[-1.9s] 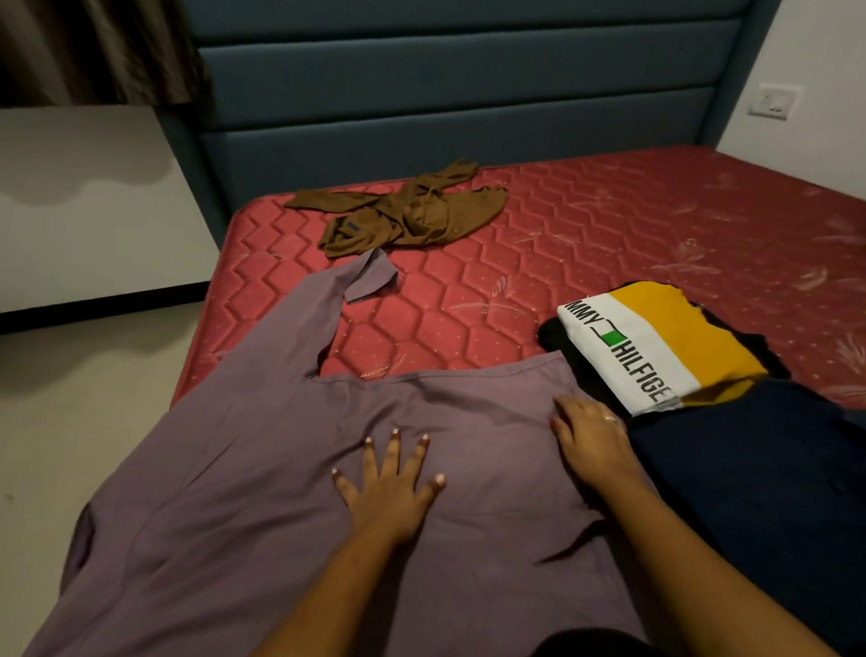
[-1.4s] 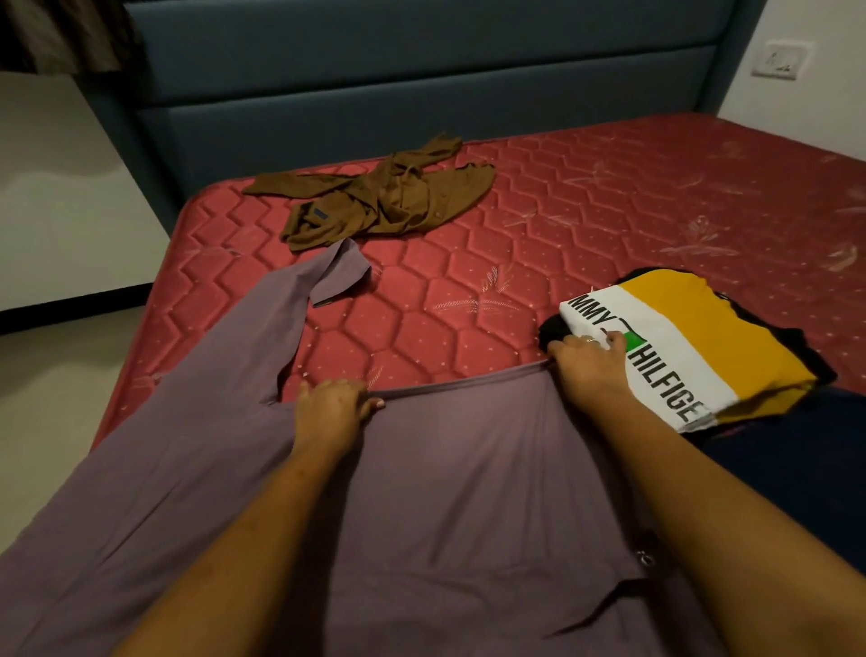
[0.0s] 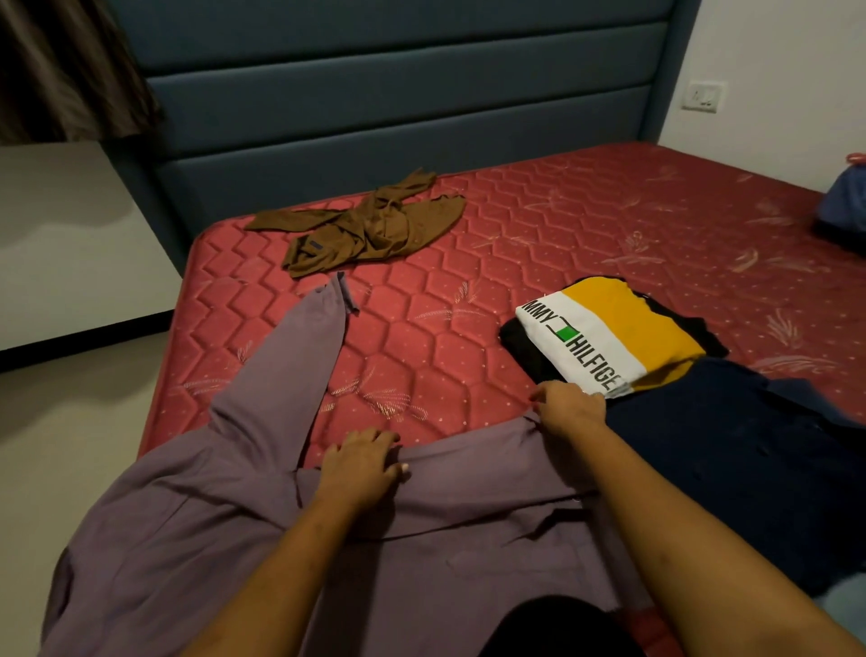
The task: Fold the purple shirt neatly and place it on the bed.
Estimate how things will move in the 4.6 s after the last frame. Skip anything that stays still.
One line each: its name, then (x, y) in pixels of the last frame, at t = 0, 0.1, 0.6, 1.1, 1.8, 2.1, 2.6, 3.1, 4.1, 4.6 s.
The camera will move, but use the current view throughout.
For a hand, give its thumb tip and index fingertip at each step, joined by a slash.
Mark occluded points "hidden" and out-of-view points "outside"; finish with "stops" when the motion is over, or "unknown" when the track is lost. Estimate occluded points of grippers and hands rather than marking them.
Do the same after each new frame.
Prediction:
purple shirt: (332, 542) (339, 541) (345, 545) (347, 547) (347, 547) (336, 547) (296, 550) (302, 578) (238, 600) (290, 587)
left hand: (404, 461)/(395, 435) (403, 456)/(392, 440) (439, 441)/(430, 431) (444, 466)/(438, 451) (234, 488)/(217, 466) (228, 506)/(206, 476) (144, 508)/(146, 484) (72, 615)/(73, 596) (1, 572)/(18, 556) (106, 528)/(83, 519)
right hand: (538, 402)/(534, 393) (561, 386)/(562, 381) (532, 416)/(547, 409) (455, 442)/(446, 417) (365, 417)/(366, 404) (277, 419)/(314, 401) (208, 444)/(181, 429) (170, 604)/(147, 564) outside (310, 491)/(302, 463)

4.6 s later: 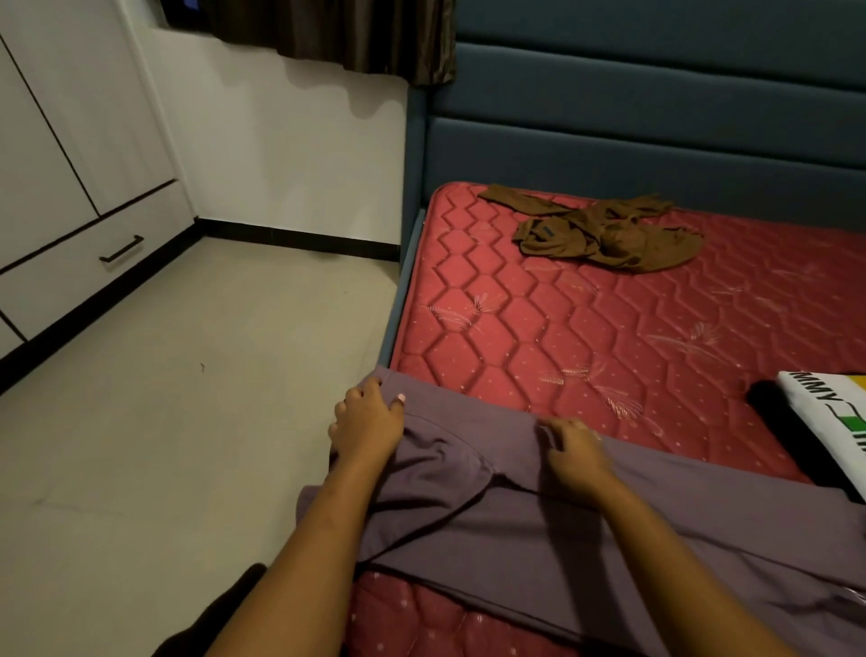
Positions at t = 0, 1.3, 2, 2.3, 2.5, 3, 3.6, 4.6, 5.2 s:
purple shirt: (562, 522) (544, 522) (661, 520) (652, 522) (652, 522) (652, 522) (560, 532) (544, 525) (583, 523)
left hand: (399, 394)/(375, 379) (607, 509)/(588, 473) (750, 547)/(732, 503) (732, 563)/(712, 526) (742, 570)/(727, 521) (606, 528)/(584, 486) (306, 562)/(305, 530) (517, 529)/(521, 519) (529, 537)/(547, 482)
right hand: (548, 447)/(539, 419) (761, 492)/(792, 471) (814, 451)/(812, 437) (697, 469)/(692, 439) (760, 475)/(772, 455) (667, 425)/(687, 386) (397, 533)/(386, 486) (487, 424)/(523, 380) (651, 485)/(666, 467)

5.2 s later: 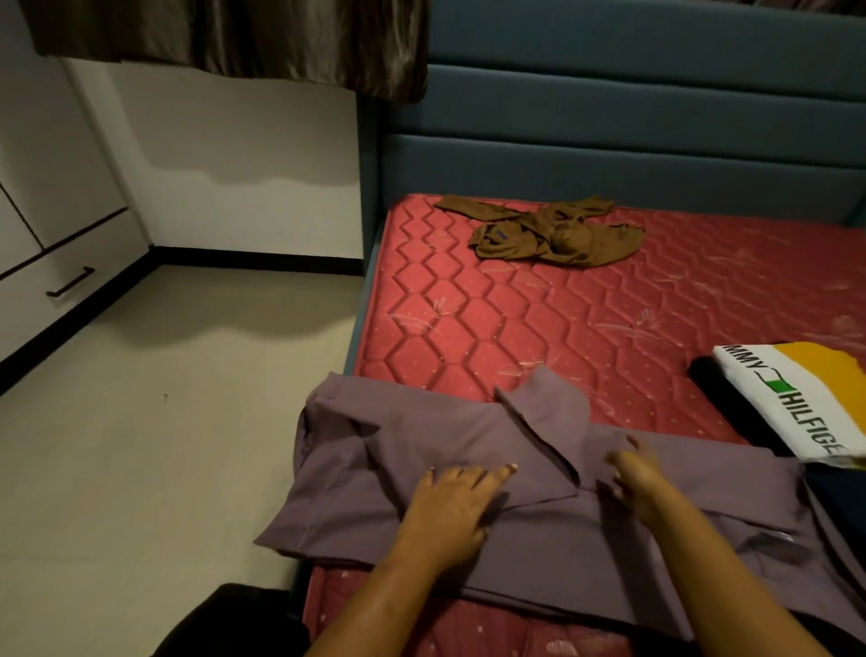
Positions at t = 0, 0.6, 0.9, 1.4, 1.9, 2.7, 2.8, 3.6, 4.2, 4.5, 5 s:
purple shirt: (541, 501) (551, 501) (547, 506) (538, 508) (554, 509) (573, 509) (576, 508) (545, 508) stops
left hand: (491, 520)/(506, 467) (477, 523)/(496, 496) (477, 532)/(495, 504) (489, 544)/(503, 518) (570, 524)/(582, 489) (632, 515)/(639, 491) (639, 514)/(640, 493) (645, 484)/(608, 433) (613, 506)/(588, 471) (624, 541)/(590, 506) (702, 593)/(669, 526)
right hand: (606, 461)/(619, 443) (563, 438)/(550, 418) (667, 485)/(686, 474) (676, 456)/(701, 464) (774, 460)/(769, 449) (778, 469)/(764, 437) (783, 460)/(774, 423) (667, 456)/(666, 427) (726, 486)/(741, 457) (767, 525)/(807, 494) (756, 533)/(827, 539)

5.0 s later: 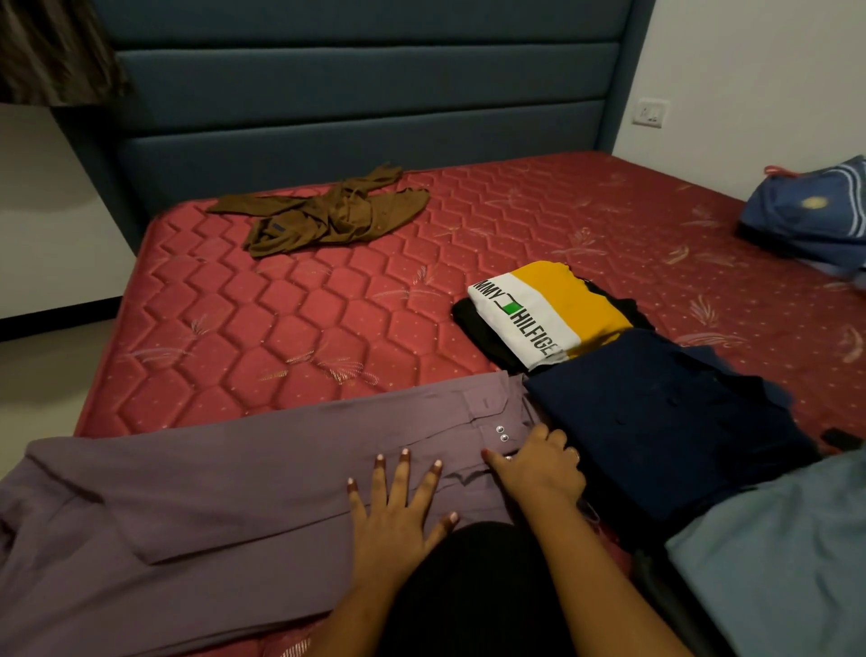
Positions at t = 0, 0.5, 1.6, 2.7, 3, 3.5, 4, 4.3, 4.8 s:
purple shirt: (277, 508) (279, 510) (210, 520) (206, 523) (231, 510) (211, 514) (241, 481) (290, 497) (310, 502)
left hand: (452, 519)/(428, 469) (454, 510)/(434, 460) (284, 515)/(249, 470) (214, 547)/(200, 509) outside (14, 601)/(66, 593) (240, 529)/(244, 462) (307, 584)/(353, 510) (320, 500)/(327, 469)
right hand: (484, 448)/(541, 428) (476, 452)/(528, 435) (328, 425)/(324, 398) (233, 532)/(247, 497) (173, 537)/(202, 470) (10, 609)/(84, 515) (264, 343)/(215, 390) (380, 368)/(352, 395) (391, 398)/(398, 361)

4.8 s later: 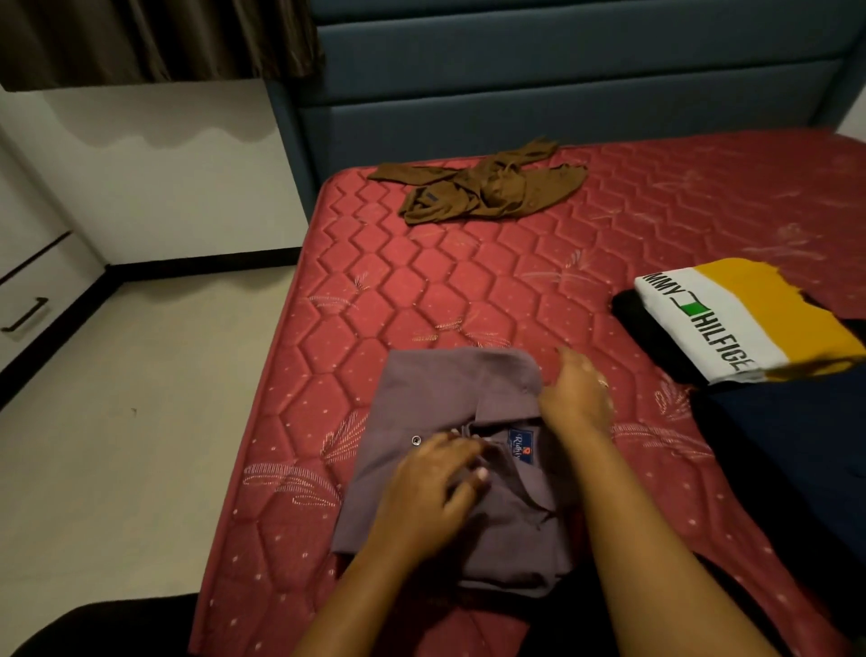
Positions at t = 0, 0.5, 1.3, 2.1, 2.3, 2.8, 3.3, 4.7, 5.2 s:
purple shirt: (460, 467) (469, 466) (462, 463) (496, 440) (496, 440) (496, 440) (499, 442) outside (843, 459)
left hand: (485, 470)/(487, 441) (449, 445)/(422, 389) (419, 452)/(396, 415) (453, 489)/(450, 480) (450, 432)/(432, 401) (462, 412)/(431, 376) (458, 404)/(440, 382) outside outside
right hand: (548, 384)/(559, 347) (437, 419)/(441, 389) (497, 468)/(555, 397) (508, 379)/(541, 327) (498, 381)/(542, 352) (470, 393)/(504, 362) (555, 398)/(615, 388) outside outside

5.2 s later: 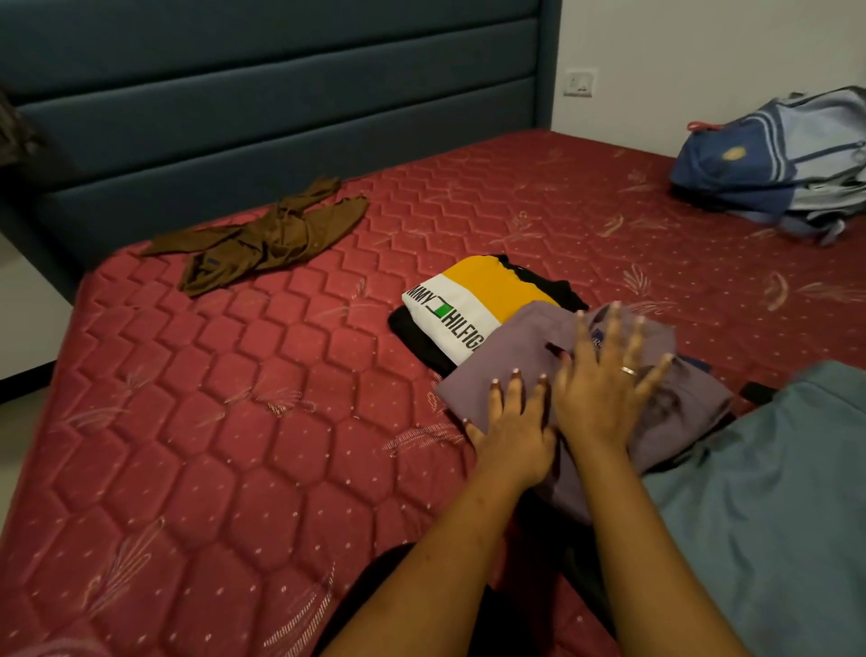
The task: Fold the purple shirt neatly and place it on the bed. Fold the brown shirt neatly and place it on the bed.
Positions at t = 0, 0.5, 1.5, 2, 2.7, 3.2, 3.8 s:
brown shirt: (268, 240) (268, 240) (268, 240) (268, 240) (257, 242) (191, 297) (69, 487)
left hand: (552, 417)/(542, 374) (560, 438)/(545, 391) (161, 520)/(140, 488) (125, 384)/(120, 366) (128, 371)/(138, 354) (120, 421)/(133, 408) (31, 601)/(17, 592)
right hand: (575, 359)/(586, 314) (556, 379)/(568, 350) (314, 409)/(303, 360) (212, 320)/(204, 308) (212, 296)/(215, 292) (157, 409)/(173, 410) outside

